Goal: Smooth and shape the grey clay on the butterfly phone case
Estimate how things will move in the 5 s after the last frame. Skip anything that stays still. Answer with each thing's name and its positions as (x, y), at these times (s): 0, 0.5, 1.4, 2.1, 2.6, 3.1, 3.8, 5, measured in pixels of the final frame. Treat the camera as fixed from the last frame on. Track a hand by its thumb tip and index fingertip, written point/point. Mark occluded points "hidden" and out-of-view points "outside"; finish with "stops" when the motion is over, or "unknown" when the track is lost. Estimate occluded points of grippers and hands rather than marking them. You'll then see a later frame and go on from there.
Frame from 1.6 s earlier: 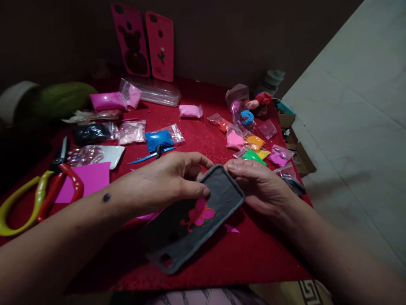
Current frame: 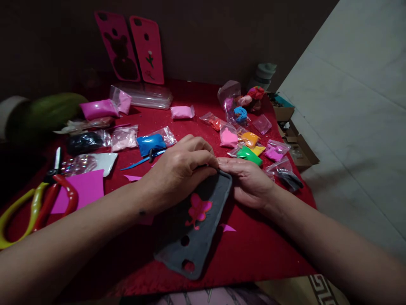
grey clay-covered phone case with pink butterfly: (194, 220) (194, 221) (195, 222) (195, 224) (194, 227) (195, 221) (195, 221) (196, 175)
left hand: (214, 166)/(219, 168) (211, 166)/(214, 169) (216, 168)/(220, 171) (224, 167)/(222, 173) (230, 171)/(229, 178) (204, 162)/(208, 161) (214, 168)/(217, 167) (188, 158)/(191, 161)
right hand: (215, 165)/(221, 171) (214, 167)/(209, 166) (215, 167)/(214, 169) (218, 174)/(215, 167) (217, 175)/(217, 169) (216, 168)/(213, 171) (217, 166)/(211, 165) (233, 145)/(226, 151)

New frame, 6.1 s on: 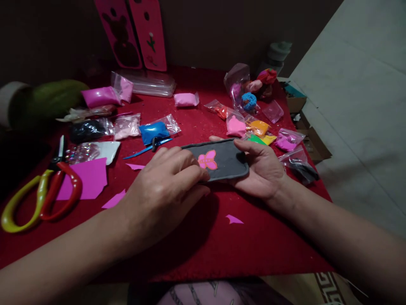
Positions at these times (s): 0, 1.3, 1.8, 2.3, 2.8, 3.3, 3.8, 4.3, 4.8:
grey clay-covered phone case with pink butterfly: (203, 163) (206, 163) (205, 163) (205, 163) (205, 165) (210, 150) (205, 165) (214, 215) (214, 190)
left hand: (206, 183)/(205, 183) (216, 179)/(212, 183) (234, 182)/(228, 182) (238, 181)/(233, 182) (197, 135)/(198, 136) (165, 116)/(170, 134) (170, 125)/(165, 140) (189, 135)/(188, 162) (204, 164)/(203, 166)
right hand: (231, 142)/(216, 137) (231, 146)/(218, 140) (230, 148)/(218, 139) (233, 147)/(217, 138) (234, 146)/(219, 139) (244, 137)/(229, 129) (243, 134)/(221, 137) (214, 185)/(190, 169) (223, 166)/(209, 154)

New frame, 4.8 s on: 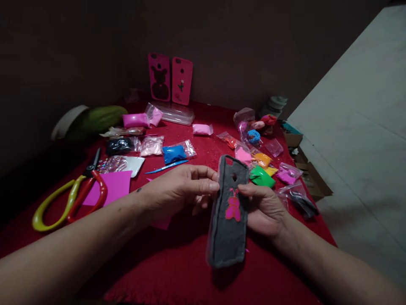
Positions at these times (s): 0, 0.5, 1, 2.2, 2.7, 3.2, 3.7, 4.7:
grey clay-covered phone case with pink butterfly: (229, 211) (230, 212) (235, 201) (237, 208) (231, 211) stops
blue plastic sculpting tool: (166, 167) (167, 167) (168, 166) (196, 165) (210, 175) (212, 179) (215, 187) (210, 181)
left hand: (224, 187)/(221, 188) (213, 177)/(212, 173) (168, 160)/(165, 167) (189, 167)/(189, 174) (206, 177)/(212, 177) (206, 187)/(213, 190) (209, 198)/(213, 203) (211, 183)/(213, 194)
right hand: (237, 190)/(225, 178) (238, 191)/(230, 181) (243, 183)/(241, 173) (244, 183)/(236, 177) (240, 187)/(232, 179) stops

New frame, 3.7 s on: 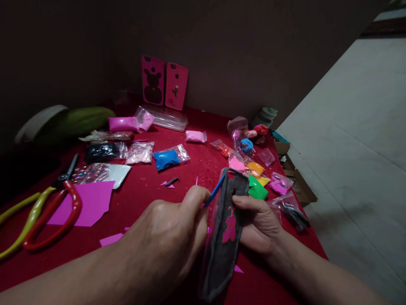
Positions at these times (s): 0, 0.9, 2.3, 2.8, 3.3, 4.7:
blue plastic sculpting tool: (209, 202) (203, 197) hidden (204, 209) hidden (206, 212)
left hand: (202, 217)/(206, 222) (205, 202)/(206, 213) unknown

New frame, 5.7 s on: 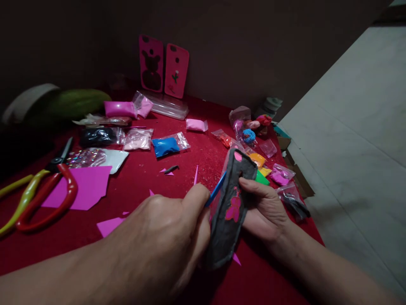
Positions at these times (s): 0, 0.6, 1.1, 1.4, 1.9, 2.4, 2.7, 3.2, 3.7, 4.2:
grey clay-covered phone case with pink butterfly: (230, 208) (232, 207) (232, 204) (231, 203) (231, 204) (229, 203) (227, 202) (227, 204) (226, 206) (223, 215)
blue plastic sculpting tool: (209, 202) (210, 202) (210, 204) (209, 202) (209, 202) (198, 183) (195, 177) (188, 167) stops
left hand: (208, 209)/(210, 234) (209, 213)/(211, 243) (207, 213)/(212, 233) (206, 213)/(200, 232) (209, 210)/(201, 231) (192, 191)/(191, 200) (183, 170)/(182, 172) (215, 187)/(209, 198) (221, 188)/(215, 186) (221, 181)/(214, 191)
right hand: (237, 185)/(232, 174) (237, 181)/(233, 172) (237, 181)/(232, 170) (238, 181)/(235, 170) (237, 180)/(235, 170) (238, 180)/(233, 169) (237, 181)/(236, 171) (236, 185)/(234, 171) (234, 186)/(234, 173) (232, 192)/(231, 178)

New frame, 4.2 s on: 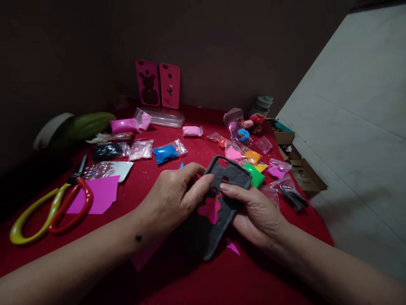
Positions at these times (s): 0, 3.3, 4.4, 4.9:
grey clay-covered phone case with pink butterfly: (214, 207) (199, 207) (203, 217) (201, 210)
left hand: (211, 178)/(207, 188) (199, 168)/(205, 170) unknown
right hand: (220, 186)/(219, 174) (227, 164)/(221, 164) (221, 163)/(216, 165) (235, 162)/(232, 165)

